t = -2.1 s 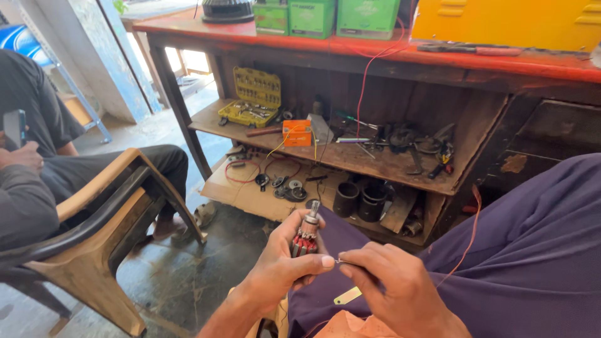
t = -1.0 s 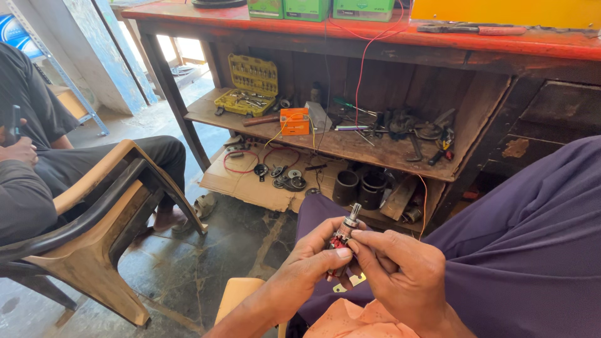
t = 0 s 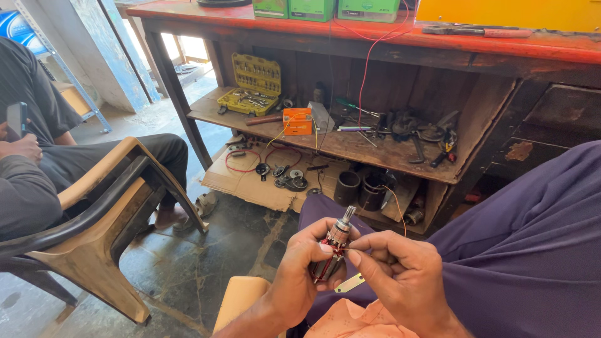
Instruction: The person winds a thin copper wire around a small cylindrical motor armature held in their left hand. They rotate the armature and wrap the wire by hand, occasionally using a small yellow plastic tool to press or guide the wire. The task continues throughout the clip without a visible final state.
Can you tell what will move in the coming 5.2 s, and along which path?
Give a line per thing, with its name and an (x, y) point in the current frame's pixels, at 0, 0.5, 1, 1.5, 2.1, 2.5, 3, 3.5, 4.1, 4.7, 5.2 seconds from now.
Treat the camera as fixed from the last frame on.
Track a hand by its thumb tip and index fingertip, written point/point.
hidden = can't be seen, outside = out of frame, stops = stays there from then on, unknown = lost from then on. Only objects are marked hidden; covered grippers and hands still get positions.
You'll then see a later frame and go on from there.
small motor armature with red windings: (331, 252) (332, 245) (331, 245) (324, 243) (321, 239) (323, 247) (327, 262) (331, 266) (324, 265) (329, 255) (334, 250)
thin copper wire: (400, 208) (409, 209) (404, 214) (402, 213) (401, 214) (408, 210) (385, 221) (389, 218) (371, 216) (390, 220) (420, 199)
left hand: (325, 248)/(350, 239) (334, 255)/(347, 236) (340, 254)/(343, 234) (329, 248)/(334, 228) (320, 250)/(339, 230) (325, 252)/(343, 240) (319, 252)/(347, 256) (319, 255)/(352, 257) (328, 281)/(346, 258) (331, 268)/(345, 246) (339, 259)/(354, 248)
right hand: (356, 255)/(354, 247) (354, 250)/(357, 244) (353, 251)/(356, 247) (347, 252)/(346, 246) (350, 268)/(333, 247) (352, 271)/(337, 253) (337, 273)/(347, 262) (338, 276)/(349, 267) (346, 283)/(357, 273) (347, 272)/(356, 261) (364, 245)/(370, 239)

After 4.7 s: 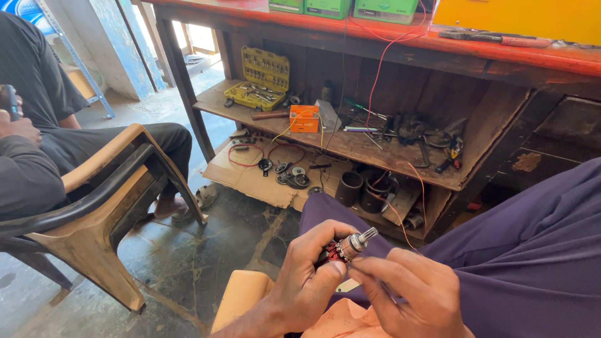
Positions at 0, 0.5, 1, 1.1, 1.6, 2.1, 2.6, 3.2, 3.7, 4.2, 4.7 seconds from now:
small motor armature with red windings: (336, 252) (341, 247) (337, 247) (337, 247) (335, 250) (349, 250) (341, 244) (340, 244) (338, 250) (330, 250) (334, 244)
thin copper wire: (400, 220) (430, 200) (437, 201) (426, 201) (439, 204) (418, 169) (408, 179) (428, 200) (408, 180) (404, 210) (393, 184)
left hand: (338, 265)/(353, 243) (346, 256)/(360, 247) (337, 257)/(352, 247) (338, 256)/(351, 247) (343, 258)/(351, 242) (356, 263)/(357, 223) (342, 264)/(351, 221) (344, 259)/(355, 229) (341, 262)/(357, 243) (339, 256)/(349, 245) (349, 253)/(349, 226)
right hand: (354, 270)/(364, 260) (371, 244)/(377, 239) (360, 257)/(365, 243) (358, 260)/(364, 244) (360, 254)/(367, 247) (363, 249)/(365, 244) (374, 256)/(365, 242) (371, 271)/(358, 249) (355, 267)/(363, 259) (357, 253)/(368, 257) (354, 255)/(356, 244)

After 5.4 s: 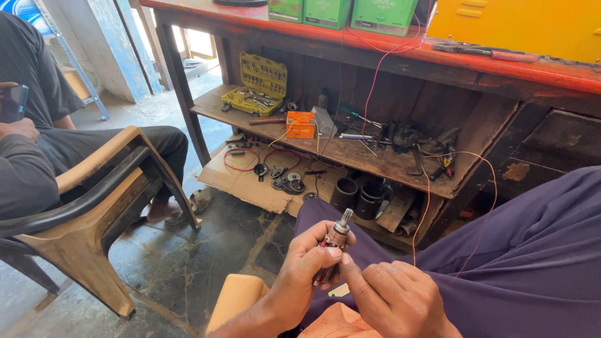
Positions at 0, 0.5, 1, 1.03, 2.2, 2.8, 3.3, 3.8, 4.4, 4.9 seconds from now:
small motor armature with red windings: (331, 252) (328, 255) (325, 254) (325, 254) (319, 253) (320, 247) (318, 249) (319, 244) (323, 240) (318, 245)
thin copper wire: (428, 192) (442, 196) (432, 197) (431, 198) (429, 218) (431, 219) (416, 224) (445, 227) (434, 231) (430, 222)
left hand: (335, 251)/(349, 244) (322, 238)/(349, 233) (318, 233)/(348, 225) (318, 233)/(347, 225) (320, 227)/(347, 221) (314, 227)/(333, 211) (312, 224)/(322, 213) (310, 228)/(321, 209) (328, 225)/(324, 203) (325, 216)/(326, 215)
right hand: (361, 280)/(348, 254) (360, 273)/(347, 247) (352, 266)/(348, 251) (351, 266)/(348, 252) (345, 271)/(340, 255) (347, 261)/(348, 249) (338, 265)/(337, 255) (339, 265)/(339, 255) (342, 263)/(342, 254) (334, 275)/(337, 266)

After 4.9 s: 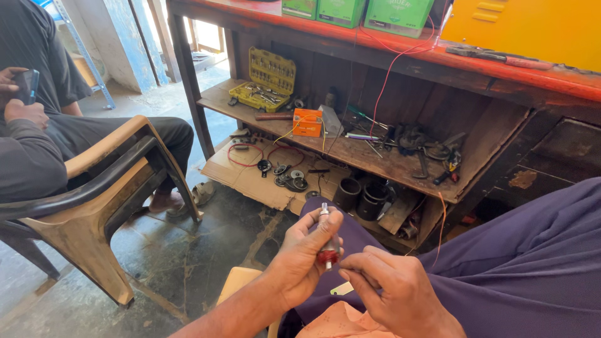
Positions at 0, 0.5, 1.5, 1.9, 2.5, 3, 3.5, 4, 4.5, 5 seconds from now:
small motor armature with red windings: (327, 243) (321, 243) (321, 248) (329, 252) (326, 249) (330, 245) (336, 255) (340, 260) (344, 262) (355, 259)
thin copper wire: (442, 225) (449, 229) (469, 221) (451, 222) (434, 230) (422, 236) (436, 232) (430, 234) (422, 234) (428, 230)
left hand: (335, 215)/(336, 213) (319, 211)/(337, 214) (319, 208)/(348, 206) (321, 212)/(344, 208) (325, 214)/(332, 203) (336, 230)/(332, 196) (348, 233)/(343, 239) (350, 228)/(343, 249) (358, 248)/(346, 210) (354, 285)/(348, 209)
right hand: (342, 274)/(346, 265) (346, 275)/(346, 263) (365, 267)/(361, 249) (369, 263)/(370, 253) (357, 285)/(346, 262) (349, 278)/(348, 273) (353, 264)/(357, 253) (353, 265)/(358, 255) (363, 255)/(366, 248) (368, 252)/(372, 239)

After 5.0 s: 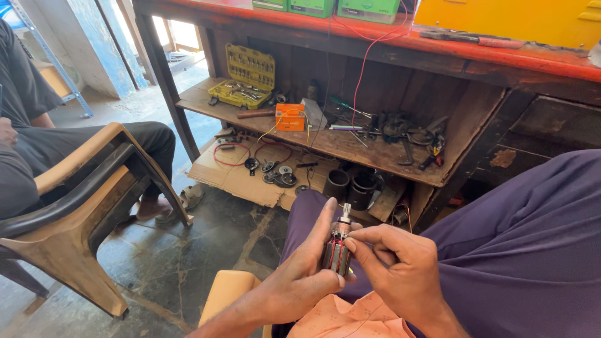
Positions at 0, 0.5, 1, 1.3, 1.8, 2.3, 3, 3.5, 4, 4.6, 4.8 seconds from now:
small motor armature with red windings: (338, 252) (338, 249) (334, 243) (340, 240) (332, 243) (329, 243) (313, 234) (308, 225) (311, 229) (323, 250) (323, 250)
thin copper wire: (408, 216) (405, 216) (354, 234) (387, 209) (389, 204) (397, 202) (369, 225) (360, 228) (360, 222) (380, 222) (382, 225)
left hand: (338, 278)/(329, 202) (336, 273)/(329, 195) (343, 257)/(349, 200) (332, 239)/(350, 203) (322, 225)/(349, 209) (320, 218)/(343, 206) (305, 208)/(319, 201) (298, 212)/(308, 194) (322, 222)/(311, 199) (333, 222)/(343, 229) (331, 220)/(343, 227)
right hand: (351, 243)/(354, 230) (353, 242)/(355, 233) (358, 241)/(357, 233) (360, 239)/(356, 230) (352, 242)/(352, 234) (346, 246)/(347, 238) (328, 260)/(330, 251) (319, 271)/(323, 268) (321, 276)/(325, 269) (330, 254)/(334, 245) (333, 251)/(338, 240)

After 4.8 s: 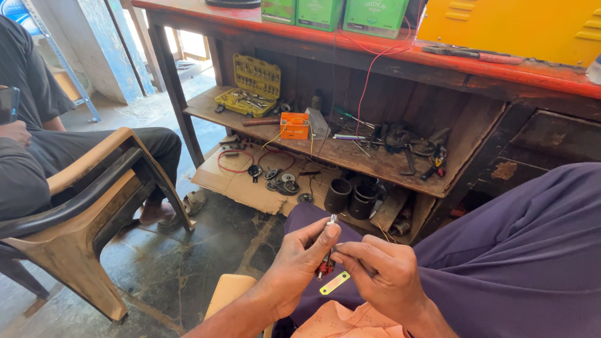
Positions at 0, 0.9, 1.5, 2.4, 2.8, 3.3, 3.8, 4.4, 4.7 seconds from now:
small motor armature with red windings: (327, 255) (334, 239) (335, 239) (325, 236) (316, 231) (307, 225) (312, 230) (312, 239) (326, 251)
thin copper wire: (385, 233) (345, 239) (349, 232) (344, 232) (376, 236) (317, 250) (315, 263) (321, 270) (335, 253)
left hand: (336, 227)/(347, 234) (333, 264)/(332, 211) (326, 262)/(335, 212) (313, 216)/(337, 212) (300, 212)/(325, 213) (294, 208)/(314, 203) (307, 211)/(315, 208) (317, 217)/(323, 207) (328, 226)/(336, 209)
right hand: (336, 257)/(342, 246) (344, 252)/(347, 239) (352, 237)/(356, 231) (349, 239)/(349, 229) (336, 251)/(335, 240) (319, 261)/(318, 260) (316, 282)/(323, 278) (330, 290)/(331, 278) (335, 263)/(342, 253)

